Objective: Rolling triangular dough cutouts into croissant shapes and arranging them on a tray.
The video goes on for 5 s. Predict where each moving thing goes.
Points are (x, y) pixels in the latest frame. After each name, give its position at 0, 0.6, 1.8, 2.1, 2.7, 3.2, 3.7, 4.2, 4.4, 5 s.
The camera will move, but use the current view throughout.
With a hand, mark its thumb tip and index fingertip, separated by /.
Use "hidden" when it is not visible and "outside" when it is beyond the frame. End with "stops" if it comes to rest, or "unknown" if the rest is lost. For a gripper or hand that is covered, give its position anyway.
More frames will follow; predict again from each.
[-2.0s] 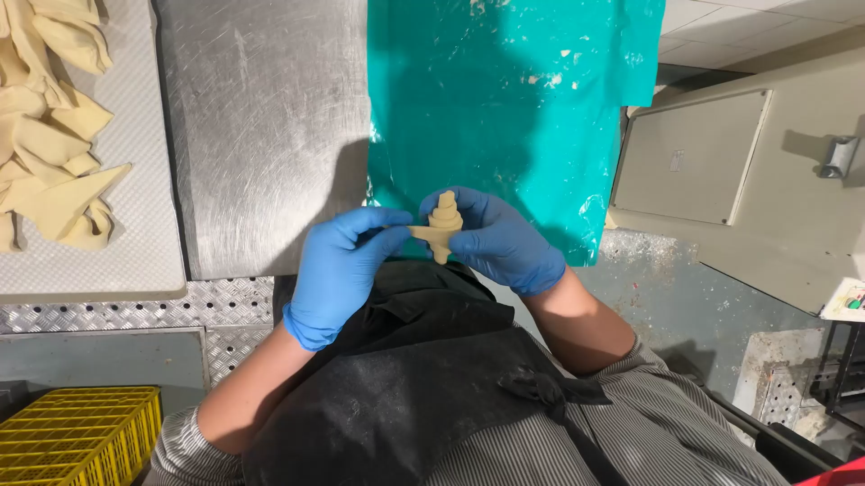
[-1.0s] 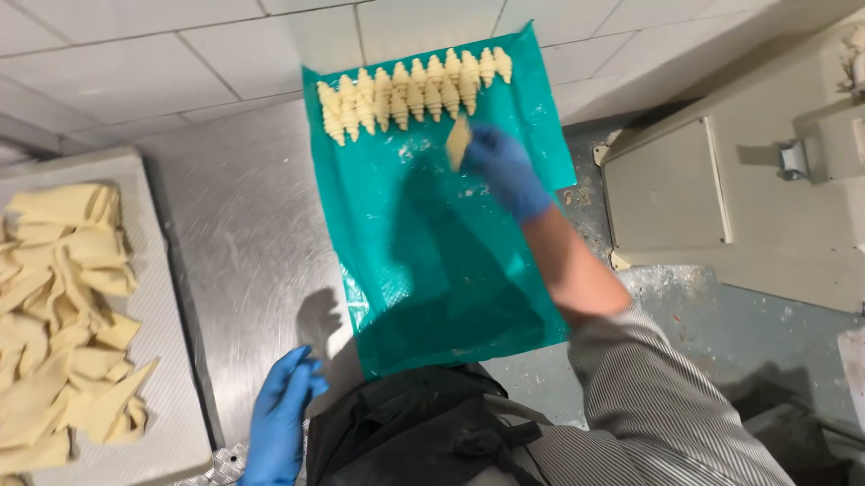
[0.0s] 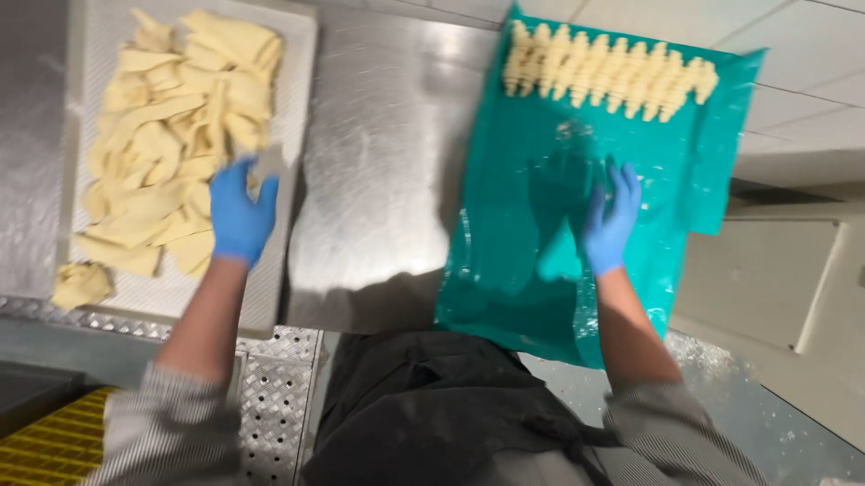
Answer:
dough triangle for a croissant: hidden (258, 100) (303, 241) (324, 250) (363, 238) (444, 276) (417, 240) (409, 248) (408, 236) (399, 241)
dough triangle for a croissant: hidden hidden (282, 236) (309, 267) (325, 257) (348, 247) (262, 189) (226, 208) stops
left hand: (273, 180)/(251, 160) (274, 115)/(249, 106) (295, 270)/(285, 211) (291, 267)/(263, 220) (357, 269)/(376, 261) (399, 283)/(392, 247) (309, 235)/(293, 198) (397, 295)/(401, 278) (409, 321)/(414, 279) (400, 339)/(406, 287)
right hand: (598, 189)/(611, 168) (556, 293)/(567, 280) (337, 264)/(333, 234) (353, 257)/(347, 241) (387, 295)/(361, 272) (456, 282)/(454, 272) (422, 267)/(423, 260) (412, 275)/(424, 275) (406, 252)/(418, 242) (399, 220)/(414, 189)

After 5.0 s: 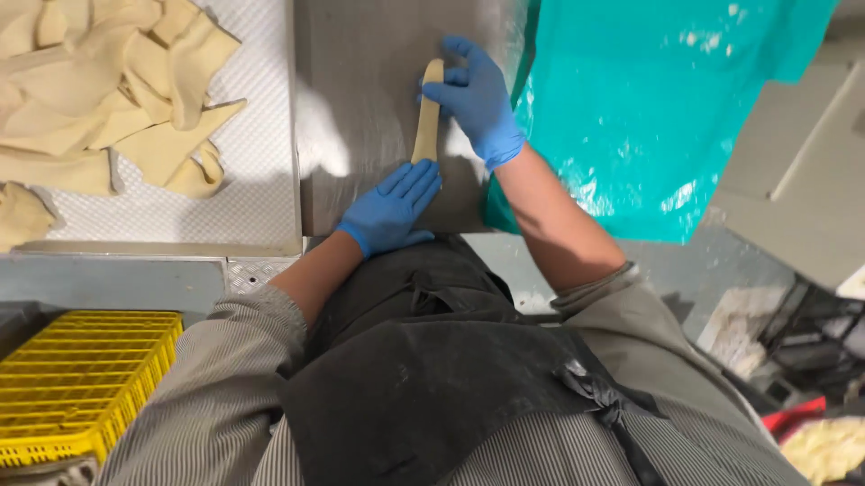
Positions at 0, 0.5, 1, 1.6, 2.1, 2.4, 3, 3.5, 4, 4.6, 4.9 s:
dough triangle for a croissant: (428, 119) (413, 104) (416, 115) (420, 111) (429, 107) (428, 102) (413, 107) (463, 226) (519, 286) (567, 275) (573, 273)
left hand: (433, 237)/(438, 177) (423, 237)/(431, 182) (401, 184)/(405, 175) (410, 210)/(412, 171) (412, 185)/(420, 147) (414, 175)/(420, 132) (370, 183)/(345, 140) (391, 207)/(400, 185) (422, 241)/(434, 220) (431, 238)/(436, 215) (426, 230)/(432, 210)
right hand: (431, 89)/(446, 42) (432, 7)/(429, 5) (430, 190)/(423, 172) (418, 210)/(424, 169) (423, 187)/(434, 144) (424, 174)/(433, 131) (413, 120)/(408, 91) (475, 179)/(452, 149) (493, 228)/(468, 188) (518, 223)/(486, 185) (521, 227)/(489, 188)

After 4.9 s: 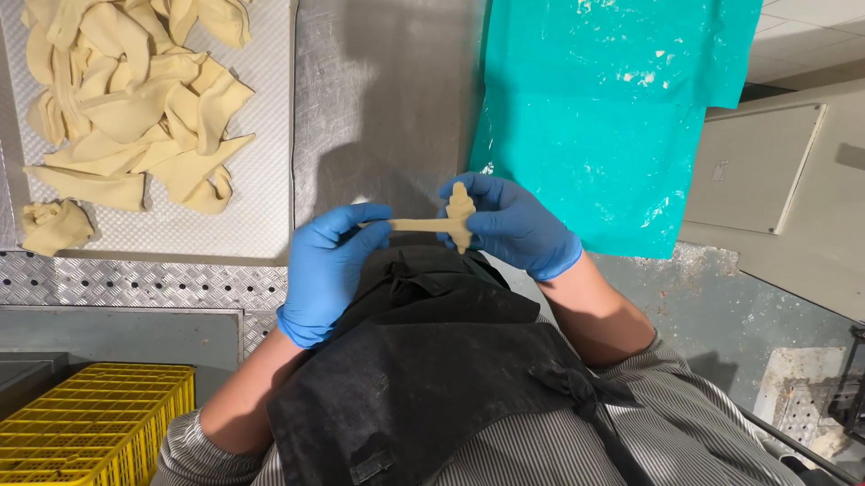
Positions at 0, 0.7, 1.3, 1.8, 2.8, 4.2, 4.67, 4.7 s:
dough triangle for a croissant: (458, 219) (447, 222) (516, 191) outside outside hidden hidden hidden
dough triangle for a croissant: (220, 108) (220, 108) (220, 108) (220, 108) (220, 108) (396, 163) (439, 110) (432, 120)
long dough triangle for a croissant: hidden hidden hidden hidden hidden (262, 167) (224, 141) (224, 141)
left hand: (385, 230)/(390, 214) (402, 233)/(407, 219) (397, 243)/(392, 206) (295, 225)/(298, 215) (262, 124)/(218, 89) (202, 179)/(204, 160) (313, 179)/(289, 141) (330, 184)/(309, 146)
right hand: (467, 224)/(440, 194) (460, 225)/(435, 194) (479, 213)/(453, 191) outside (591, 113)/(594, 95) (414, 155)/(405, 150) (414, 147)/(418, 130) (411, 158)/(416, 140)

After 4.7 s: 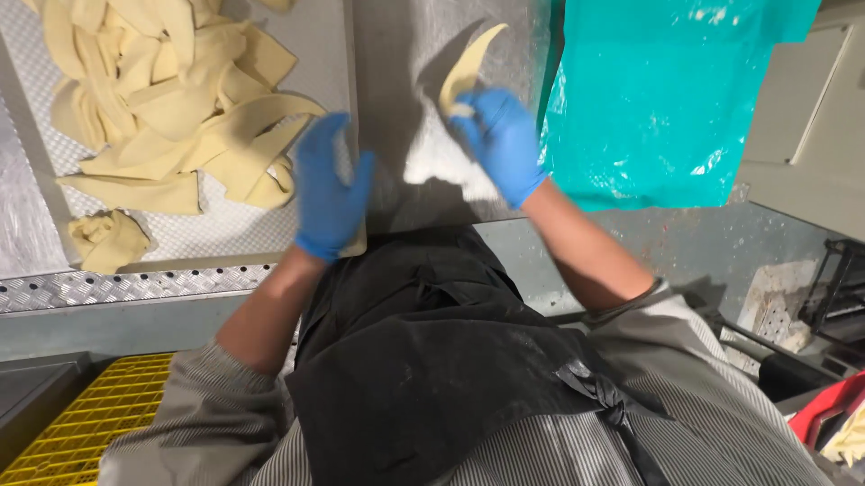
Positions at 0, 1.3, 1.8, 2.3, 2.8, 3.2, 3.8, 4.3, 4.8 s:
dough triangle for a croissant: (464, 73) (428, 136) (439, 104) (431, 102) (425, 123) (426, 118) (420, 104) (417, 112) (428, 137)
left hand: (368, 158)/(344, 118) (440, 239)/(445, 177) (440, 245)/(449, 180) (436, 219)/(444, 169) (410, 186)/(414, 180) (426, 219)/(430, 175) (419, 187)/(423, 142) (400, 164)/(384, 113) (401, 167)/(373, 125)
right hand: (453, 123)/(459, 103) (420, 142)/(428, 124) (433, 50)/(432, 43) unknown

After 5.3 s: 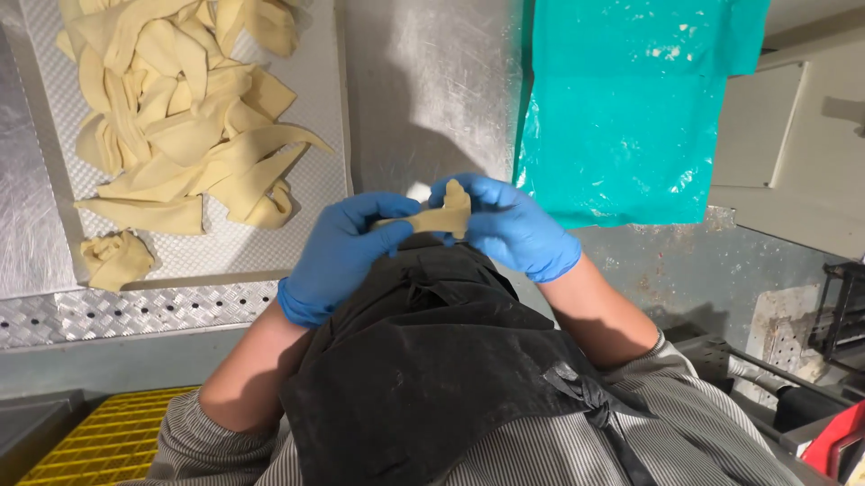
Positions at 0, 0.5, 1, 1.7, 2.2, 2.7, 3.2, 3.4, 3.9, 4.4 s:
dough triangle for a croissant: (451, 212) (488, 234) (483, 244) (494, 243) (492, 234) (481, 199) outside outside outside outside
left hand: (401, 228)/(410, 211) (407, 240)/(416, 224) (422, 245)/(432, 226) (434, 239)/(444, 226) (426, 230)/(434, 218) (435, 207)/(440, 194) (371, 167)/(372, 152) (345, 170)/(346, 160) (262, 165)/(229, 134) (246, 156)/(240, 144)
right hand: (470, 217)/(445, 185) (495, 249)/(471, 212) (495, 247)/(472, 213) (499, 256)/(478, 217) (493, 250)/(471, 206) (487, 218)/(463, 180) outside outside outside (493, 150)/(500, 124)

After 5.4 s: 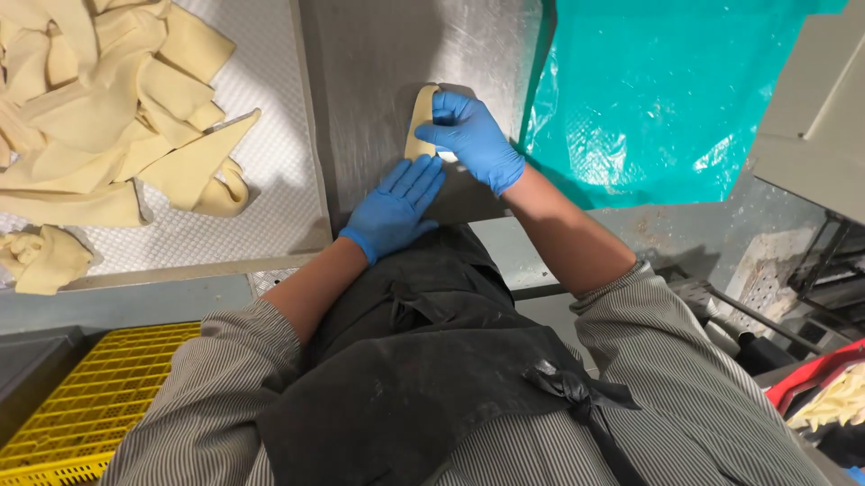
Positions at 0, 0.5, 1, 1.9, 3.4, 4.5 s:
long dough triangle for a croissant: (422, 126) (419, 87) (408, 85) (406, 121) (387, 94) (475, 253)
left hand: (436, 225)/(440, 171) (437, 235)/(441, 178) (424, 217)/(435, 173) (404, 191)/(398, 177) (344, 211)/(317, 167) (421, 252)/(437, 229)
right hand: (420, 132)/(417, 118) (418, 25)/(413, 12) unknown

